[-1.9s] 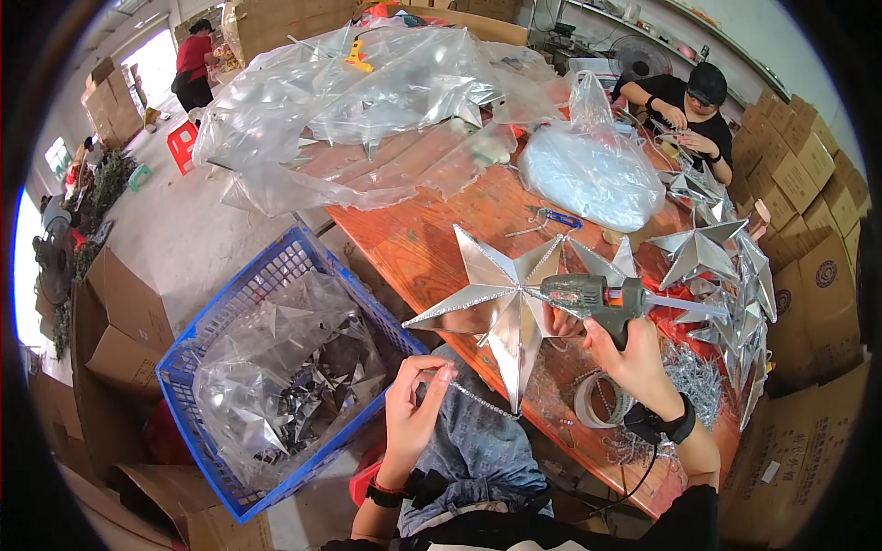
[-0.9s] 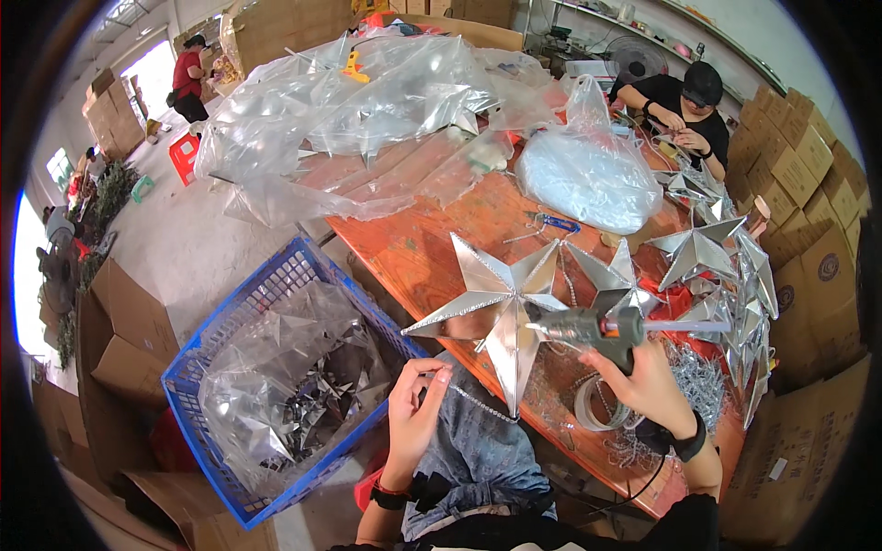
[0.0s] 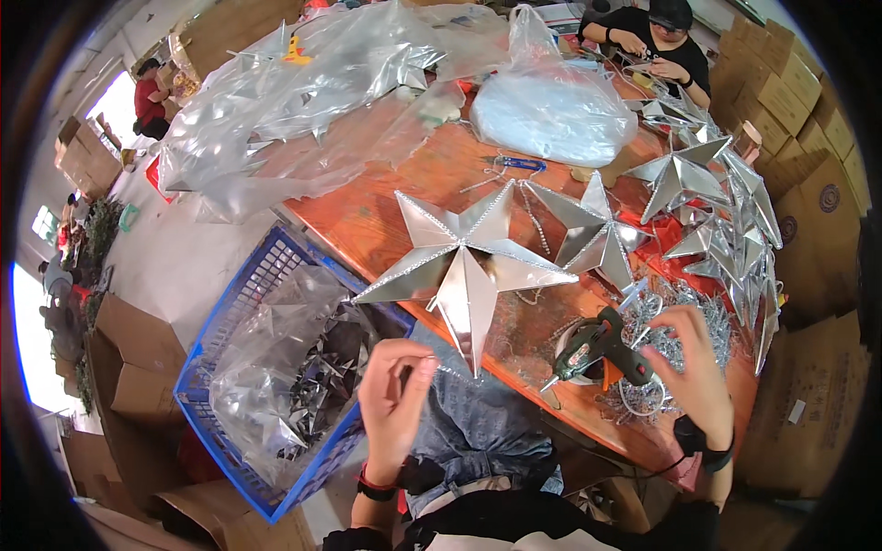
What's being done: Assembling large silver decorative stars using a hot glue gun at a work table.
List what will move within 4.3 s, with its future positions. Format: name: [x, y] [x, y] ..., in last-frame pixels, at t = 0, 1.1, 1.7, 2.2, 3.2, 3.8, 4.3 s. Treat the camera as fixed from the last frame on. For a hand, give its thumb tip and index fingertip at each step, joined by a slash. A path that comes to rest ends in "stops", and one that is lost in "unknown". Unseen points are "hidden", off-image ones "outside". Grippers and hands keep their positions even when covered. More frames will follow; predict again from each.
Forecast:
silver bead strand: [458, 373] [459, 319] [472, 313] stops
left hand: [432, 363]/[425, 351] [453, 259]/[438, 239] [450, 297]/[463, 278] [451, 301]/[465, 277] [455, 294]/[466, 273] unknown
right hand: [642, 359]/[653, 328] [466, 249]/[463, 243] [463, 233]/[468, 226] [465, 237]/[468, 228] [470, 238]/[471, 227] [481, 235]/[474, 227] [484, 236]/[473, 232]

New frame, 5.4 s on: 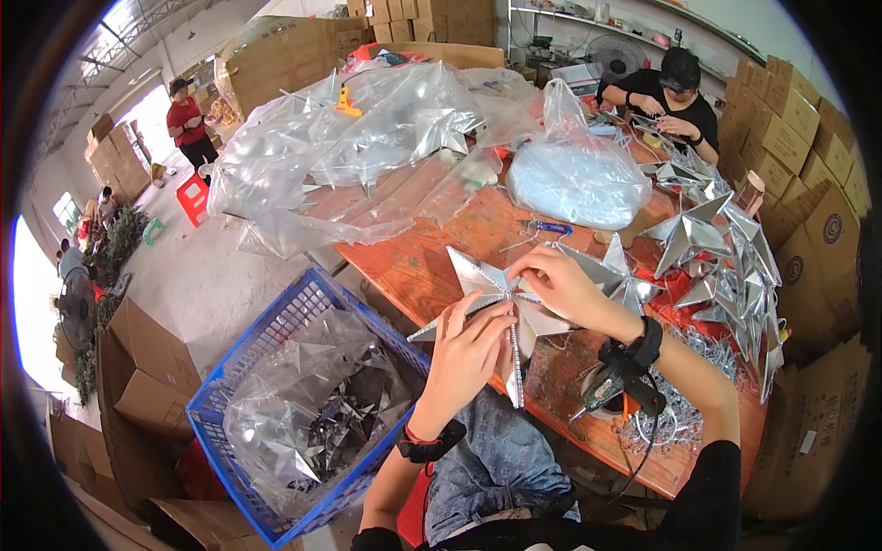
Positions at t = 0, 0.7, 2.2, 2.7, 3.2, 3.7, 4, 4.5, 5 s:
left hand: [498, 336]/[508, 320] [434, 332]/[429, 304] [365, 422]/[360, 406] [369, 425]/[365, 410] [374, 425]/[373, 410] [377, 426]/[376, 411] stops
right hand: [525, 277]/[516, 276] [650, 311]/[657, 327] [556, 348]/[543, 297] [542, 345]/[525, 295] [553, 343]/[525, 296] [553, 338]/[522, 295] [554, 336]/[522, 296] [554, 337]/[530, 282] [553, 337]/[527, 294]

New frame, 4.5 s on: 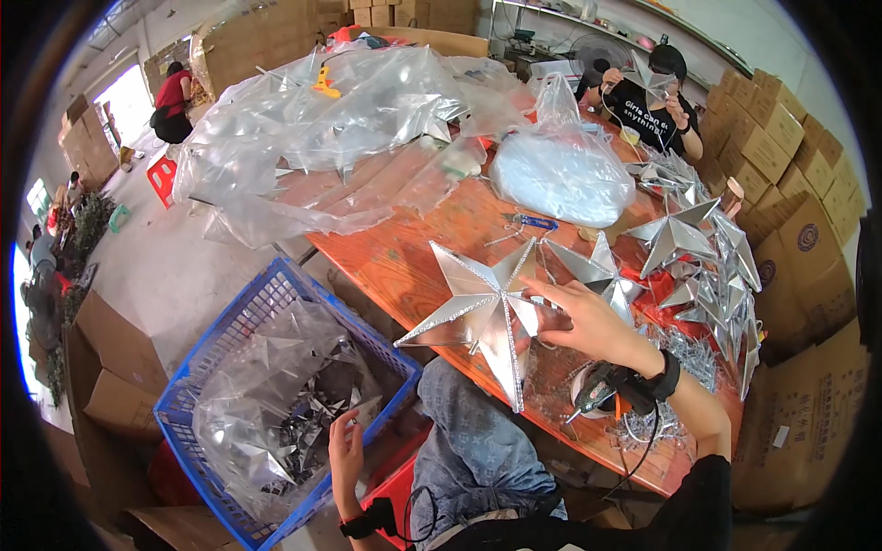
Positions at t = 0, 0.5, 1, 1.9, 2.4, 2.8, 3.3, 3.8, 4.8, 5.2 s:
large silver star: [502, 293] [501, 293] [500, 294] [496, 292] [487, 289] [552, 197] [735, 183] [726, 204] [718, 203] [718, 203]
large silver star: [615, 278] [615, 278] [615, 278] [615, 278] [615, 278] [615, 278] [615, 278] [615, 278] [606, 278] [595, 250]
silver bead strand: [511, 351] [511, 351] [510, 352] [508, 350] [499, 349] [556, 279] hidden hidden hidden hidden
left hand: [359, 428]/[357, 414] [358, 429]/[357, 416] [361, 427]/[360, 413] [360, 427]/[359, 414] [351, 433]/[350, 418] [351, 427]/[351, 414] [382, 411]/[383, 395] [382, 408]/[386, 396] [577, 311]/[592, 273] [552, 273]/[562, 231]
right hand: [547, 337]/[525, 280] [546, 338]/[522, 293] [545, 339]/[517, 295] [543, 337]/[514, 294] [535, 344]/[544, 312] [611, 283]/[618, 245] [734, 227]/[749, 231] [733, 234]/[741, 232] [686, 384]/[690, 377] [714, 395]/[707, 400]

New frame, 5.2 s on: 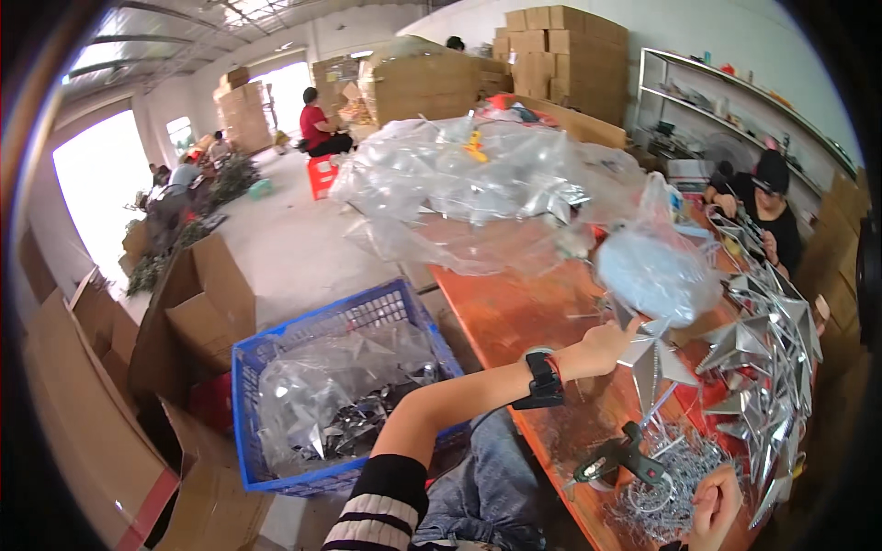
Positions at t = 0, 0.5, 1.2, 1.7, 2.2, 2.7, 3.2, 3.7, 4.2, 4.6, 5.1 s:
green hot glue gun: [615, 457] [615, 457] [615, 457] [615, 457] [509, 450] [536, 429] [702, 407] [667, 449] [706, 409] [692, 407] [706, 382]
large silver star: [653, 339] [621, 212] [478, 299] [442, 316] [394, 327] [367, 318] [468, 293] [544, 337] [552, 346] stops
left hand: [613, 353]/[632, 317] [592, 288]/[574, 233] [441, 361]/[456, 338] [414, 380]/[418, 351] [375, 392]/[376, 359] [351, 389]/[366, 361] [430, 370]/[472, 363] [508, 388]/[534, 381] [504, 412]/[531, 424] [481, 463]/[485, 455] [489, 518]/[516, 508]
right hand: [705, 487]/[698, 491] [689, 468]/[685, 468] [652, 482]/[653, 469] [503, 513]/[498, 491] [513, 477]/[508, 450] [560, 448]/[559, 404] [698, 434]/[727, 400] [672, 466]/[685, 452] [678, 444]/[675, 431] [655, 439]/[651, 427] [668, 428]/[669, 419]

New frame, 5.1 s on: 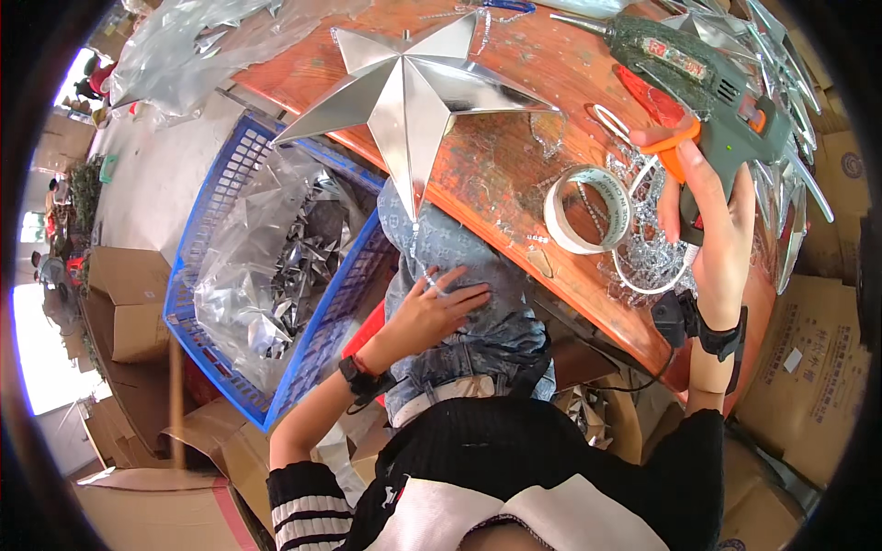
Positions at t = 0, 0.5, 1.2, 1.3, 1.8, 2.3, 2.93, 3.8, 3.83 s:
green hot glue gun: [693, 80] [691, 84] [692, 89] [694, 89] [675, 93] [661, 108] [663, 106] [652, 111] [653, 112]
left hand: [465, 324]/[488, 300] [451, 314]/[466, 284] [453, 352]/[467, 333] [441, 349]/[449, 336] [430, 332]/[444, 323] [449, 337]/[478, 318] [458, 331]/[463, 325] [479, 323]/[474, 309] [479, 322]/[473, 309]
right hand: [686, 147]/[675, 130] [683, 154]/[663, 140] [679, 159]/[662, 139] [680, 157]/[666, 138] [667, 158]/[653, 145] [653, 171]/[633, 156] [656, 172]/[633, 158] [644, 179]/[635, 177] [644, 180]/[636, 177]

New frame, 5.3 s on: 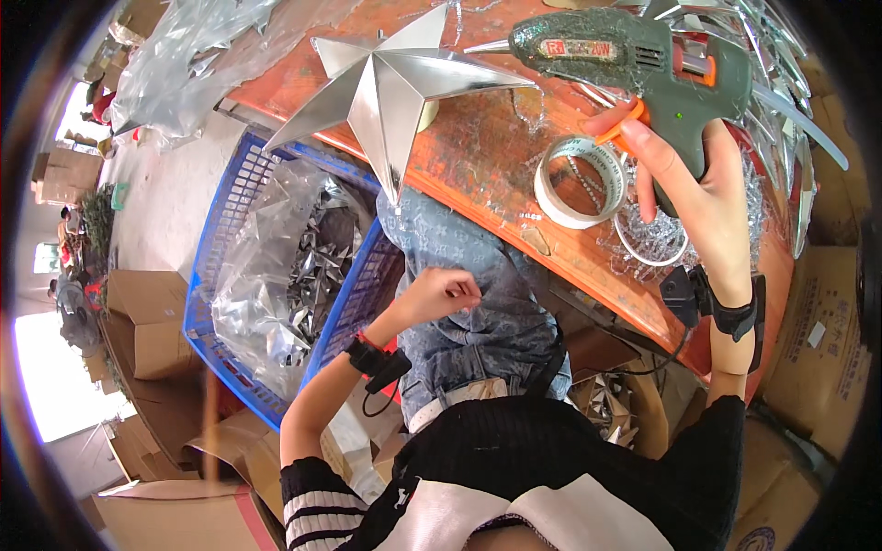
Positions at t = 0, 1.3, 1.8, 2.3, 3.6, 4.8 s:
green hot glue gun: [631, 58] [627, 66] [620, 68] [617, 67] [619, 68] [612, 72]
left hand: [473, 303]/[473, 300] [484, 304]/[478, 298] [480, 304]/[478, 298] [484, 304]/[479, 298] [482, 322]/[467, 310] [475, 310]/[471, 302]
right hand: [632, 127]/[617, 115] [626, 132]/[617, 121] [620, 133]/[617, 129] [618, 135]/[608, 124] [619, 137]/[608, 127] [613, 138]/[606, 133]

